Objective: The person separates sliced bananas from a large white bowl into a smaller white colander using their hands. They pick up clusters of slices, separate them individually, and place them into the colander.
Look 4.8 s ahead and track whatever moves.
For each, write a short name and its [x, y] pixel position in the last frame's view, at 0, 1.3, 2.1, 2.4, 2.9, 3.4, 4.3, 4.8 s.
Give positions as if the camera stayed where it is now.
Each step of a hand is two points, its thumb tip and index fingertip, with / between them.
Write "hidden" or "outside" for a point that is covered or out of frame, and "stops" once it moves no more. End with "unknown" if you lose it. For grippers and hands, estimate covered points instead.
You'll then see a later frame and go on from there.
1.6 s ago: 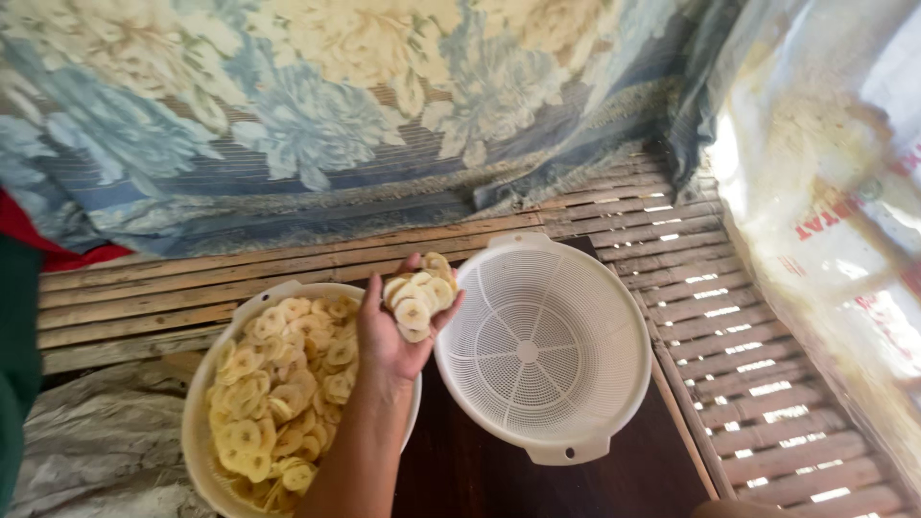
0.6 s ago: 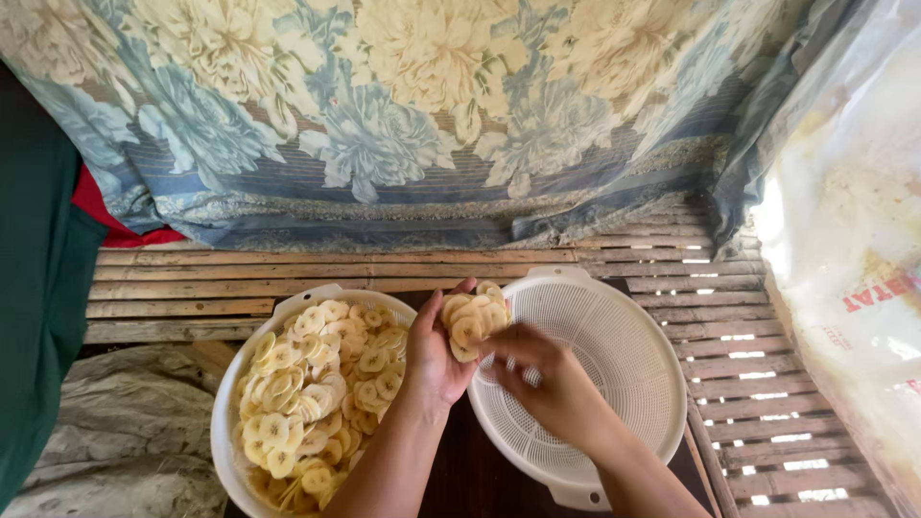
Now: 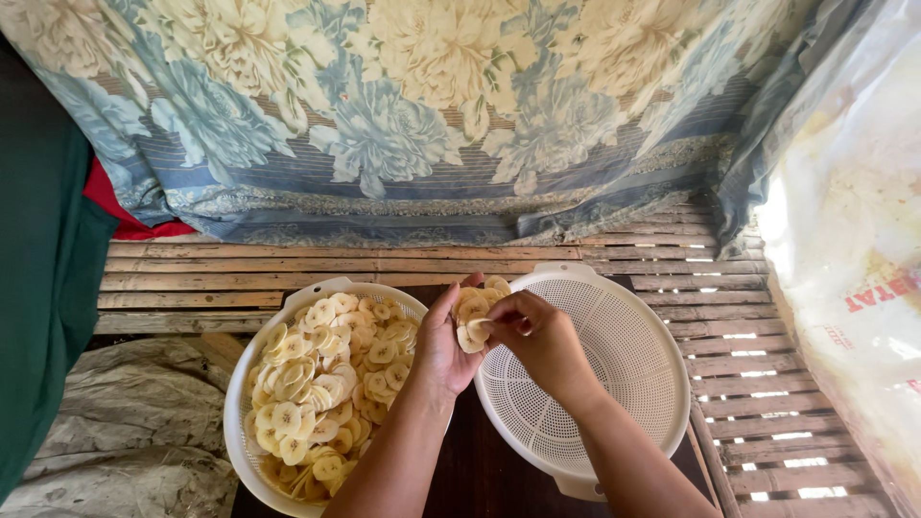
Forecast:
handful of banana slices: [478, 312] [481, 315] [485, 303] [488, 322] [488, 316] [484, 306] [482, 301] [484, 294]
single banana slice: [479, 331] [545, 369] stops
single banana slice: hidden hidden [528, 344] [539, 364] [561, 398] stops
left hand: [454, 285]/[481, 277] [463, 292]/[479, 283] [462, 287]/[480, 276] [475, 292]/[502, 280] [472, 292]/[501, 280] [468, 292]/[480, 275] [466, 293]/[472, 263] [469, 297]/[473, 264]
right hand: [490, 328]/[493, 317] [546, 353]/[550, 350] [531, 341]/[525, 325] [502, 333]/[495, 292] [498, 325]/[497, 307] [542, 317]/[539, 307] [528, 308]/[522, 297] [479, 337]/[493, 313]

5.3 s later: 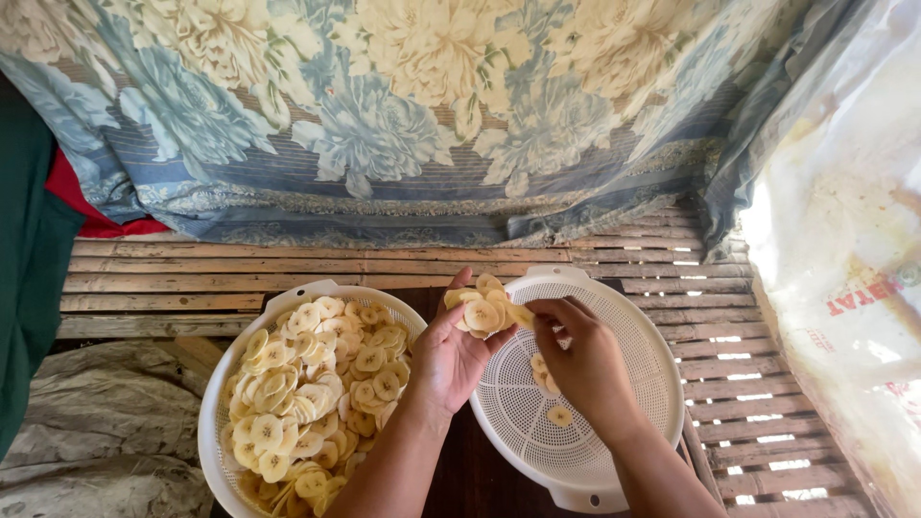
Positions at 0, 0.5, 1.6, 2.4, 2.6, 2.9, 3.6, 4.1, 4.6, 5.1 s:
handful of banana slices: [482, 307] [478, 303] [481, 306] [484, 299] [486, 307] [491, 297] [485, 287] [481, 288] [488, 289] [491, 290]
left hand: [461, 300]/[472, 267] [460, 297]/[478, 270] [451, 292]/[481, 270] [459, 286]/[482, 264] [473, 289]/[487, 264] [467, 285]/[486, 262] [486, 292]/[480, 259] [487, 294]/[483, 260] [492, 294]/[488, 261] [497, 296]/[493, 260]
right hand: [531, 325]/[529, 309] [489, 332]/[482, 308] [499, 326]/[494, 309] [492, 308]/[486, 286] [503, 296]/[494, 280] [543, 282]/[538, 274] [533, 287]/[527, 270] [507, 320]/[499, 300] [532, 289]/[529, 268] [550, 284]/[552, 279]

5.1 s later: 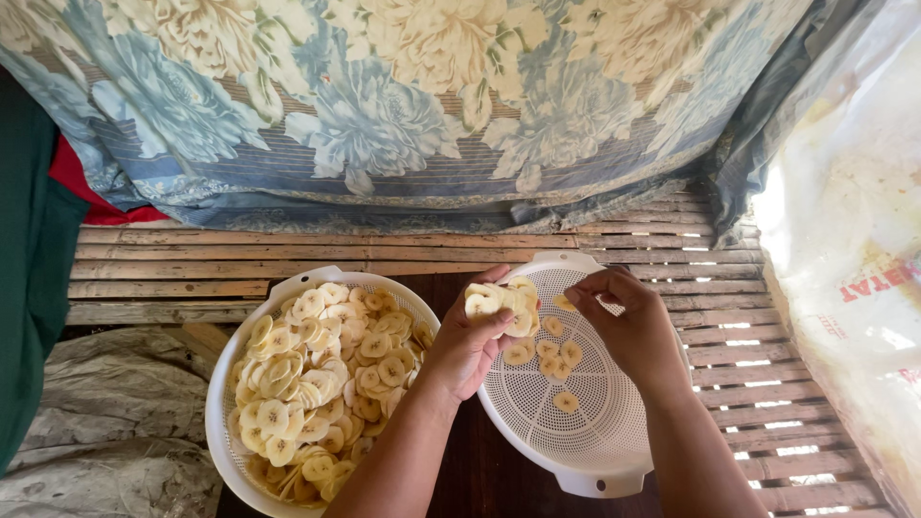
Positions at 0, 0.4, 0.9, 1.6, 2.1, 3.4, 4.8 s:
handful of banana slices: [504, 305] [514, 318] [502, 305] [498, 301] [493, 299] [507, 310] [475, 294]
left hand: [512, 313]/[506, 270] [521, 326]/[523, 283] [511, 318]/[499, 266] [507, 313]/[495, 264] [506, 316]/[505, 264] [515, 317]/[523, 278] [472, 302]/[466, 257]
right hand: [570, 297]/[572, 291] [548, 290]/[539, 287] [568, 291]/[571, 283] [522, 290]/[516, 278] [506, 311]/[503, 293] [501, 302]/[493, 283] [504, 292]/[503, 271]

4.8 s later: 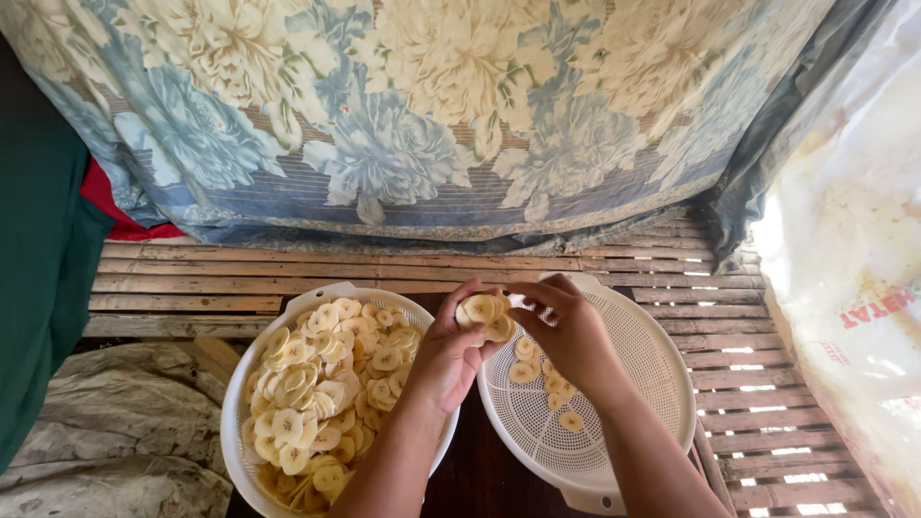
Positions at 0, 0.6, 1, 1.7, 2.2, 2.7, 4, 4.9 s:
handful of banana slices: [486, 315] [493, 318] [489, 324] [490, 330] [509, 341] [513, 354] [502, 353] [507, 373]
left hand: [484, 323]/[478, 279] [491, 332]/[485, 282] [507, 344]/[496, 292] [513, 346]/[504, 297] [510, 353]/[504, 302] [513, 368]/[504, 312] [506, 365]/[499, 316] [523, 375]/[531, 352]
right hand: [516, 314]/[515, 293] [551, 317]/[551, 313] [492, 329]/[505, 308] [501, 332]/[507, 305] [557, 326]/[553, 311] [567, 350]/[568, 340] [523, 381]/[524, 359] [521, 367]/[517, 345]

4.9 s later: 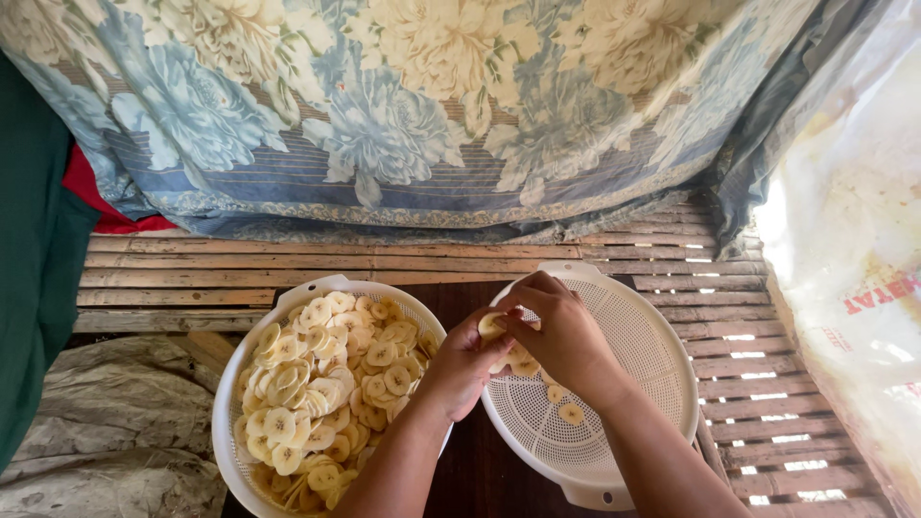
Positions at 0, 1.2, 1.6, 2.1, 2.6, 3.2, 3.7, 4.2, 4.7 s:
handful of banana slices: [495, 331] [503, 327] [497, 334] [503, 347] [504, 353] [511, 358] [502, 349] [508, 339] [504, 321]
left hand: [510, 332]/[518, 312] [481, 334]/[497, 294] [485, 338]/[502, 299] [493, 357]/[509, 311] [493, 347]/[515, 317] [500, 355]/[509, 316] [509, 364]/[502, 310] [516, 353]/[505, 308] [515, 332]/[502, 285]
right hand: [506, 321]/[503, 302] [550, 314]/[545, 296] [511, 353]/[507, 331] [525, 365]/[518, 339] [508, 371]/[507, 334] [562, 338]/[553, 313] [520, 376]/[524, 344] [562, 330]/[558, 311] [575, 308]/[568, 298]

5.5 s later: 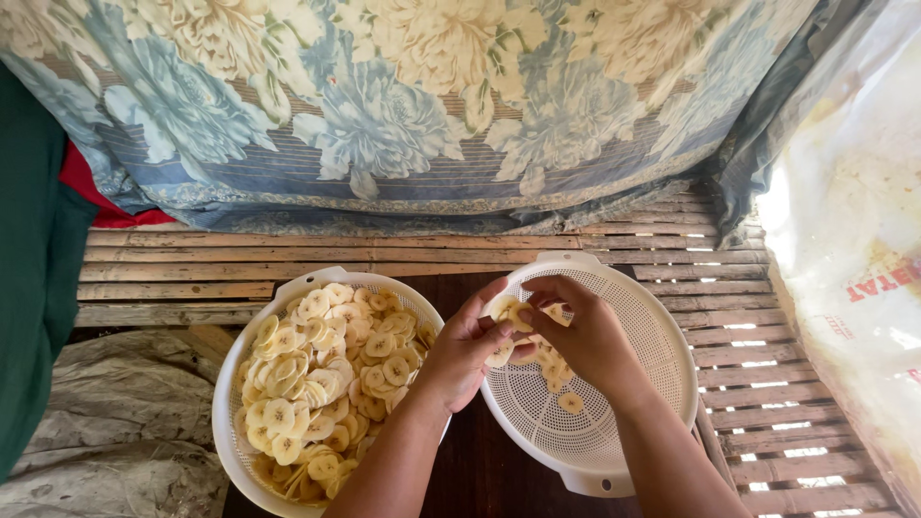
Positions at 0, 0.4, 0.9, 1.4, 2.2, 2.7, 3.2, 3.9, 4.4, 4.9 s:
handful of banana slices: [504, 325] [511, 314] [504, 312] [471, 315] hidden hidden hidden hidden hidden hidden
handful of banana slices: hidden hidden hidden hidden [310, 329] [316, 314] [304, 321] [465, 250] [479, 264] [491, 281]
left hand: [509, 325]/[507, 282] [510, 319]/[513, 290] [504, 308]/[508, 306] [429, 264]/[473, 260] [361, 334]/[318, 300] [347, 341]/[324, 310] [295, 304]/[293, 277] [443, 227]/[453, 216] [460, 245]/[467, 231] [490, 257]/[502, 247]
right hand: [531, 314]/[535, 291] [559, 296]/[553, 282] [517, 296]/[509, 284] [504, 319]/[501, 296] [541, 288]/[528, 270] [519, 299]/[506, 282] [507, 299]/[494, 285] [507, 258]/[505, 240] [530, 250]/[520, 237] [523, 232]/[514, 220]

